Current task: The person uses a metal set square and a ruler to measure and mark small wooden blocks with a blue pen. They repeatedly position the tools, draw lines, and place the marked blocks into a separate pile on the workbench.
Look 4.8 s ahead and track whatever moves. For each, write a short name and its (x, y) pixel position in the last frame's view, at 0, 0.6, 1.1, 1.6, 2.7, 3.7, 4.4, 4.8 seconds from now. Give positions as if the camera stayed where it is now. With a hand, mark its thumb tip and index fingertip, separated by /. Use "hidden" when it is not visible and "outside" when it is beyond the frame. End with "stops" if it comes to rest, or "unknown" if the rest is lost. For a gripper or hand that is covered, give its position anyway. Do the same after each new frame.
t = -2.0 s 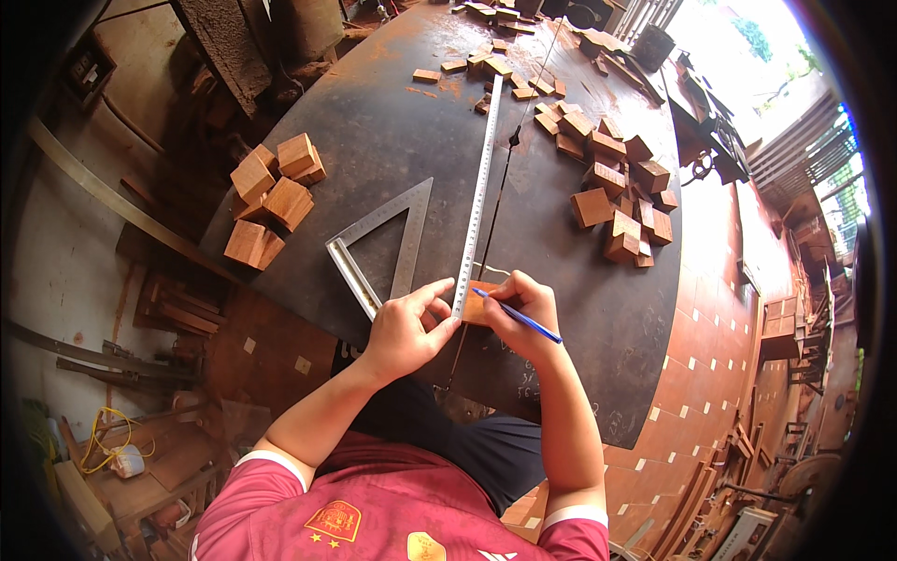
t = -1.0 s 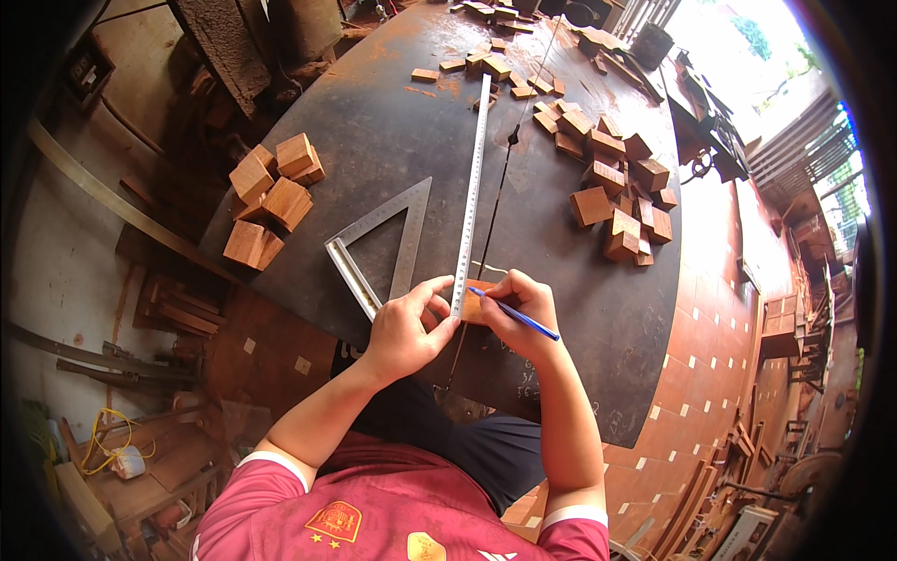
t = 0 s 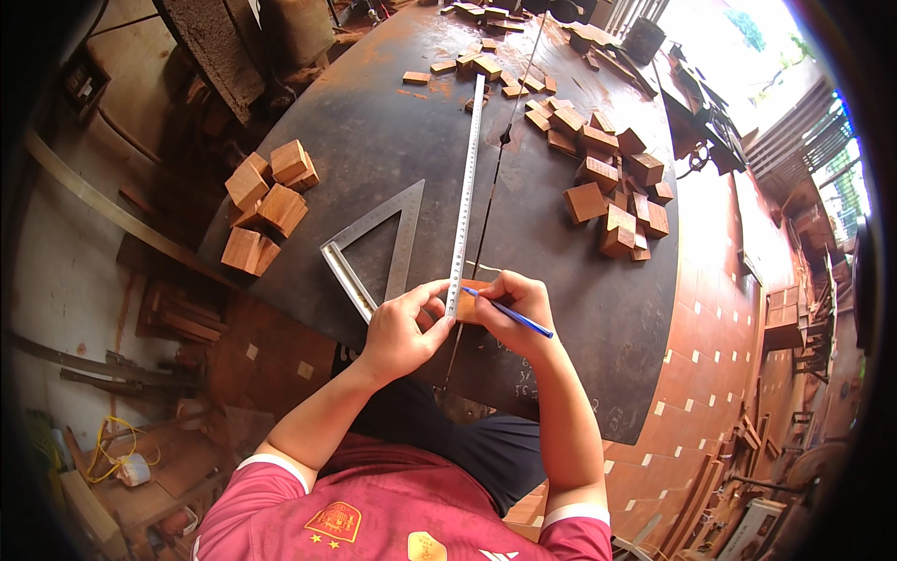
triangular metal set square: (376, 257) (376, 257) (376, 257) (376, 259) (420, 279) (435, 280) stops
blue pen: (509, 311) (536, 295) (500, 302) (493, 295) (490, 292) (503, 297) stops
left hand: (452, 319)/(449, 284) (434, 295)/(424, 259) (345, 269)/(319, 237) (336, 262)/(323, 234) (354, 252)/(369, 244) (379, 270)/(400, 271) (387, 269)/(399, 276) (382, 268)/(394, 278)
right hand: (477, 297)/(489, 303) (501, 273)/(507, 276) (477, 329)/(488, 275) (474, 329)/(480, 271) (468, 321)/(483, 269) (481, 323)/(491, 269) (475, 325)/(488, 274) (474, 318)/(492, 274)

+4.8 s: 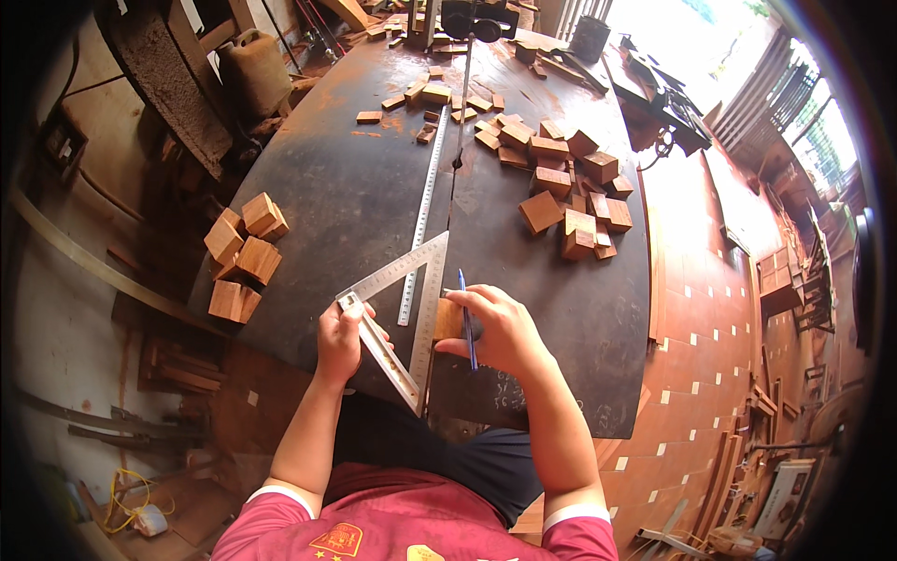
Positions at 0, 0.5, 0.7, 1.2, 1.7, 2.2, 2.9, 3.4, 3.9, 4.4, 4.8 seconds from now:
blue pen: (468, 320) (496, 311) (494, 312) (492, 318) (495, 318) (495, 319) (492, 325) (490, 325) (486, 319) stops
right hand: (444, 339)/(454, 296) (475, 296)/(467, 285) (481, 293)/(464, 296) (460, 307)/(462, 306) (466, 306)/(466, 306) (466, 307)/(467, 310) (461, 313)/(463, 312) (459, 310)/(463, 311) stops

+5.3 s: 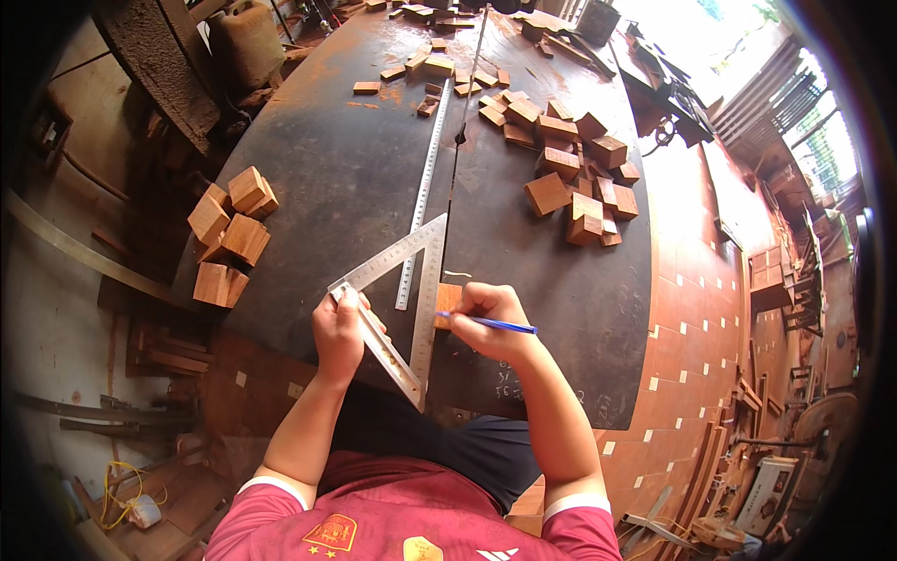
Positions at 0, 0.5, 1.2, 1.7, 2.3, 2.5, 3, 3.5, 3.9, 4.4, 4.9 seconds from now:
triangular metal set square: (399, 304) (379, 298) (407, 307) (410, 307) (411, 311) (410, 308) (408, 307) (321, 291) (321, 285) stops
blue pen: (488, 323) (521, 304) (512, 297) (501, 302) (500, 309) (498, 306) (500, 322) (494, 296) (476, 306) (543, 296) (502, 298)
small wooden block: (444, 306) (444, 306) (444, 306) (444, 306) (444, 306) (444, 306) (444, 306) (444, 306) (442, 307) (477, 277) (447, 310)
left hand: (347, 290)/(361, 302) (320, 288)/(342, 297) (354, 294)/(371, 305) (358, 293)/(374, 306) (358, 298)/(375, 311) (359, 295)/(374, 306) (355, 294)/(372, 305) (265, 283)/(286, 292) (287, 279)/(279, 318) (373, 318)/(355, 320) (466, 350)/(427, 264)
right hand: (451, 318)/(460, 323) (482, 298)/(489, 301) (477, 288)/(483, 290) (470, 292)/(475, 294) (467, 296)/(473, 299) (465, 293)/(472, 296) (464, 336)/(470, 334) (456, 296)/(475, 269) (447, 326)/(456, 281) (509, 274)/(480, 264) (480, 319)/(461, 267)

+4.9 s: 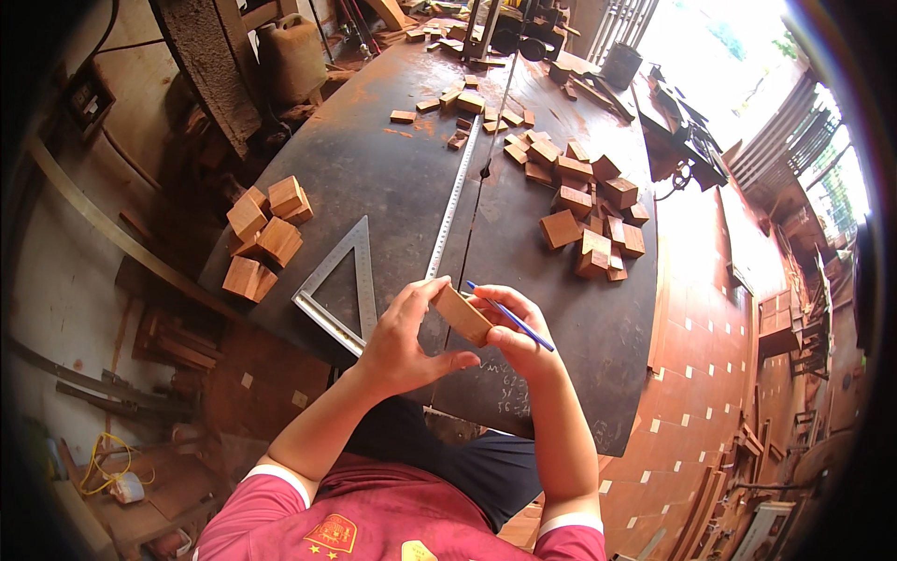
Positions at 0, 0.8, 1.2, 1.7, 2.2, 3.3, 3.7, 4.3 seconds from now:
blue pen: (512, 317) (500, 328) (507, 326) (506, 326) (504, 328) (504, 328) (504, 328) (543, 305)
small wooden block: (462, 314) (443, 324) (379, 313) (357, 306) (343, 318) (233, 267) (207, 267) (217, 276)
left hand: (475, 361)/(448, 280) (467, 358)/(428, 291) (343, 318)/(410, 295) (315, 307)/(394, 284) (288, 317)/(394, 300) (263, 280)/(225, 245) (226, 271)/(200, 255) (209, 274)/(197, 266)
right hand: (490, 334)/(477, 287) (457, 353)/(469, 305) (470, 359)/(476, 301) (467, 356)/(475, 301) (462, 353)/(472, 305) (460, 340)/(471, 305) (462, 336)/(471, 305) (515, 285)/(526, 275)

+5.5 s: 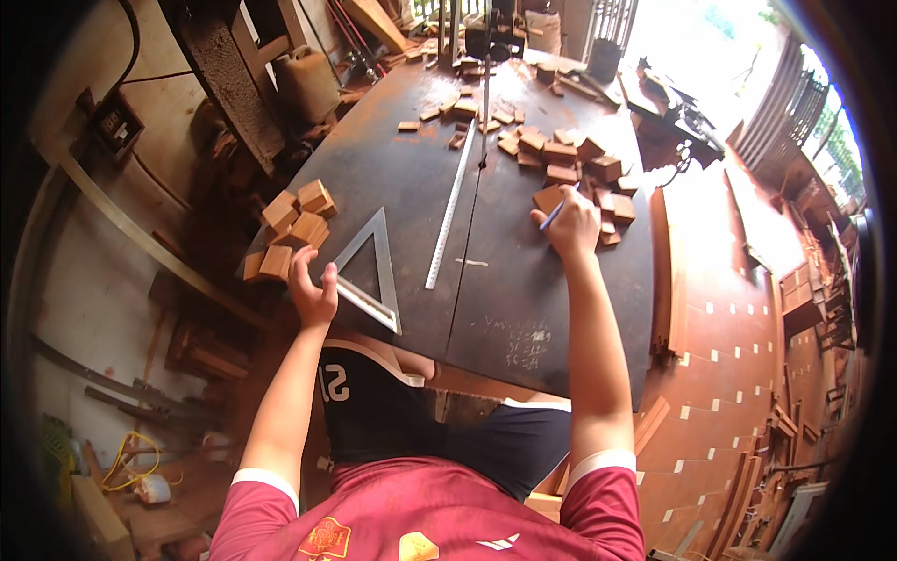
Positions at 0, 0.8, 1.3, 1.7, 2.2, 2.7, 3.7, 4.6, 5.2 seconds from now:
long steel ruler: (450, 208) (450, 208) (450, 208) (450, 208) (450, 208) (450, 208) (450, 208) (453, 199) (427, 187)
blue pen: (555, 212) (521, 251) (494, 284) (490, 292) (478, 292) (476, 292) stops
small wooden block: (549, 201) (503, 249) (470, 286) (466, 295) (456, 295) (455, 294) stops
left hand: (330, 266)/(314, 253) (321, 263)/(307, 253) (332, 273)/(315, 261) (333, 272)/(321, 264) (329, 284)/(311, 277) (404, 272)/(396, 256) (424, 266)/(418, 248) (424, 262)/(416, 264) (396, 270)/(393, 269)
right hand: (535, 215)/(562, 193) (507, 266)/(511, 229) (477, 308)/(475, 263) (468, 320)/(470, 272) (465, 321)/(464, 276) stops

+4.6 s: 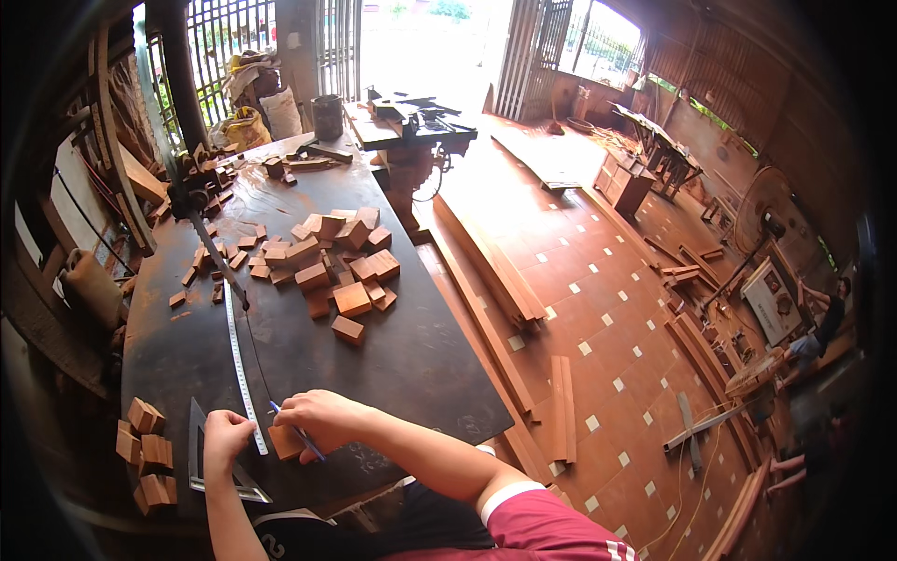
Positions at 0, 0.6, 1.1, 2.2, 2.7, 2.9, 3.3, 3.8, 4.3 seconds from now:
long steel ruler: (235, 358) (207, 365) (216, 397) stops
blue pen: (299, 432) (297, 431) (292, 434) (302, 443) (300, 444) (309, 433) (322, 448) stops
small wooden block: (286, 440) (286, 439) (285, 446) (302, 453) stops
left hand: (251, 424)/(247, 429) (233, 447)/(231, 447) (271, 478)/(271, 478) (268, 451)/(267, 453) stops
right hand: (311, 458)/(280, 425) (308, 456)/(279, 422) (302, 455)/(262, 421) (314, 464)/(277, 437) (309, 466)/(275, 436) (293, 446)/(280, 429) (300, 459)/(302, 450) stops

